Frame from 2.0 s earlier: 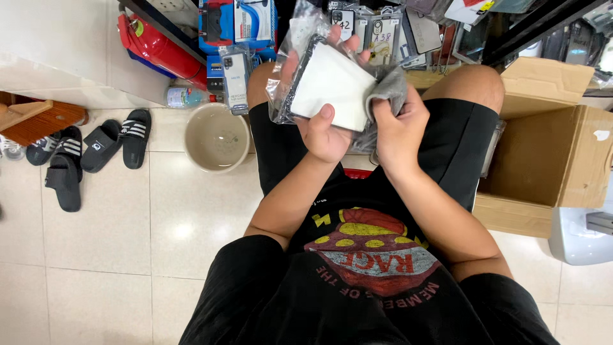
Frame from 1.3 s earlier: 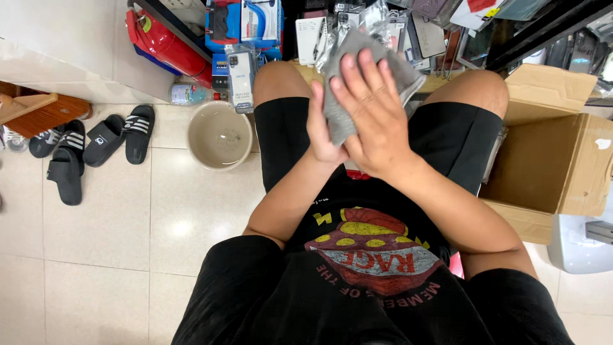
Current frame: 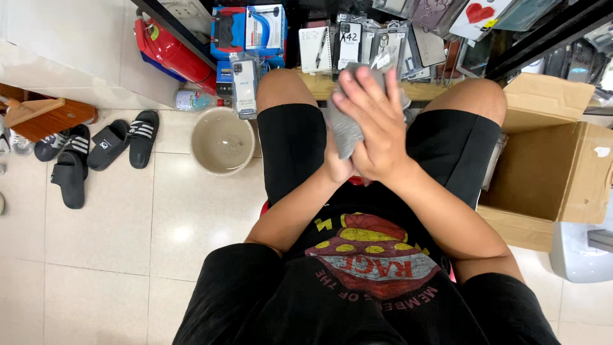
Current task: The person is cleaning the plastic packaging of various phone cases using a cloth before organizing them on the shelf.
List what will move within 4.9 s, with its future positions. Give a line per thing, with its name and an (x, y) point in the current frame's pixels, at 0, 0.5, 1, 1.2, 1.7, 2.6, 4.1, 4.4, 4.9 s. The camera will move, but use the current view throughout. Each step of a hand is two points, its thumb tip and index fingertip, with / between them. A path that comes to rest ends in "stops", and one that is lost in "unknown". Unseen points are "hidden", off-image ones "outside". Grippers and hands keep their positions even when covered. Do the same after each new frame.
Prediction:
grey cleaning cloth: (352, 110) (421, 83) (395, 103) (378, 91) (365, 139) (355, 125) (389, 112) (399, 108) (406, 85)
bagged phone case with blue lettering: (369, 81) (351, 102) (367, 79) (371, 72) (347, 75) (355, 76) (246, 75) (245, 72) (243, 82)
left hand: (367, 92)/(356, 86) (331, 87)/(327, 59) (356, 100)/(375, 70) (344, 105)/(374, 79) (332, 80)/(364, 39) (330, 84)/(361, 72) (266, 88)/(232, 66) (264, 80)/(230, 59) (386, 83)/(382, 58)
right hand: (354, 121)/(351, 88) (419, 79)/(409, 72) (394, 98)/(390, 57) (360, 120)/(354, 74) (362, 157)/(343, 139) (348, 145)/(330, 120) (405, 99)/(394, 88) (420, 94)/(407, 82) (415, 84)/(416, 63)

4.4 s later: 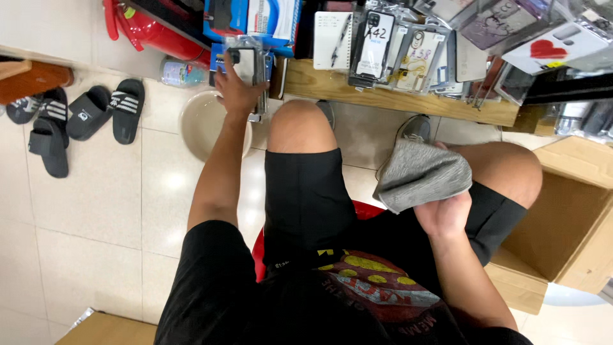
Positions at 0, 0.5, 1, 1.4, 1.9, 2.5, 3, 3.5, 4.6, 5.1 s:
grey cleaning cloth: (421, 176) (439, 176) (425, 158) (531, 112) (514, 107) (500, 107) (473, 159) (463, 203) (391, 220) (377, 216)
bagged phone case with blue lettering: (244, 65) (242, 78) stops
bagged phone case marked A42: (374, 45) (374, 45) (374, 45) (374, 45) (369, 44) (385, 70) (426, 128) (397, 156) (395, 153) (387, 165)
left hand: (266, 81)/(225, 53) (416, 180)/(416, 146) (427, 129)/(423, 130) (374, 57)/(371, 61) (359, 64)/(337, 64) (386, 91)/(375, 82) (407, 177)/(410, 125) (371, 187)/(383, 125) (329, 175)/(368, 141) (317, 178)/(373, 168)
right hand: (450, 169)/(437, 145) (448, 167)/(455, 140) (444, 155)/(445, 123) (540, 116)/(552, 99) (534, 102)/(541, 95) (516, 96)/(526, 88) (446, 175)/(459, 162) (459, 209)/(455, 206) (346, 253)/(357, 216) (336, 249)/(344, 215)

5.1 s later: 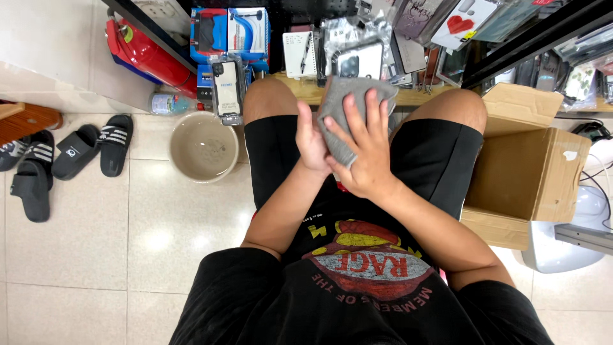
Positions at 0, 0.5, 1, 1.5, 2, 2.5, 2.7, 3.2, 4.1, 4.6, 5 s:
grey cleaning cloth: (354, 115) (352, 129) (389, 63) (361, 125) (409, 74) (352, 109) (349, 127) (383, 132) (375, 151) (416, 78) (419, 107)
bagged phone case marked A42: (356, 84) (344, 80) (360, 113) (347, 88) (358, 90) (353, 80) (346, 82) (316, 82) (342, 90) (374, 120) (359, 111)
left hand: (301, 104)/(346, 85) (328, 105)/(326, 67) (353, 125)/(359, 79) (324, 93)/(322, 61) (351, 95)/(348, 57) (303, 104)/(335, 69) (320, 97)/(324, 60) (323, 99)/(301, 58) (352, 106)/(338, 77) (376, 134)/(380, 99) (349, 111)/(343, 70)
right hand: (326, 159)/(328, 119) (336, 169)/(333, 134) (370, 108)/(381, 57) (348, 146)/(359, 121) (407, 97)/(409, 74) (333, 143)/(332, 111) (335, 162)/(327, 134) (389, 133)/(382, 113) (391, 123)/(383, 125) (402, 108)/(427, 67) (424, 114)/(423, 101)

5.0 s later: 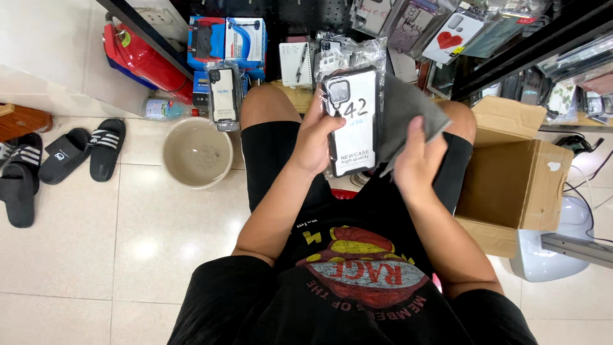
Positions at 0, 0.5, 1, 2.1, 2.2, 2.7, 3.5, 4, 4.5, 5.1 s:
grey cleaning cloth: (410, 117) (374, 92) (428, 86) (332, 157) (339, 154) (356, 64) (421, 106) (337, 127) (353, 156) (371, 188)
bagged phone case marked A42: (352, 120) (358, 149) (358, 132) (340, 90) (334, 83) (340, 122) (326, 94) (342, 91) (353, 90) (335, 114)
left hand: (343, 119)/(337, 80) (360, 152)/(363, 136) (347, 137)/(353, 95) (303, 102)/(357, 87) (304, 98)/(342, 74) (320, 124)/(326, 80) (313, 110)/(308, 60) (291, 115)/(340, 98) (343, 117)/(339, 75) (320, 122)/(336, 75)
right hand: (415, 124)/(414, 111) (350, 141)/(335, 99) (444, 87)/(428, 75) (330, 191)/(315, 165) (349, 168)/(343, 152) (333, 115)/(338, 77) (454, 115)/(456, 99) (318, 179)/(309, 139) (348, 166)/(360, 152) (376, 160)/(384, 138)

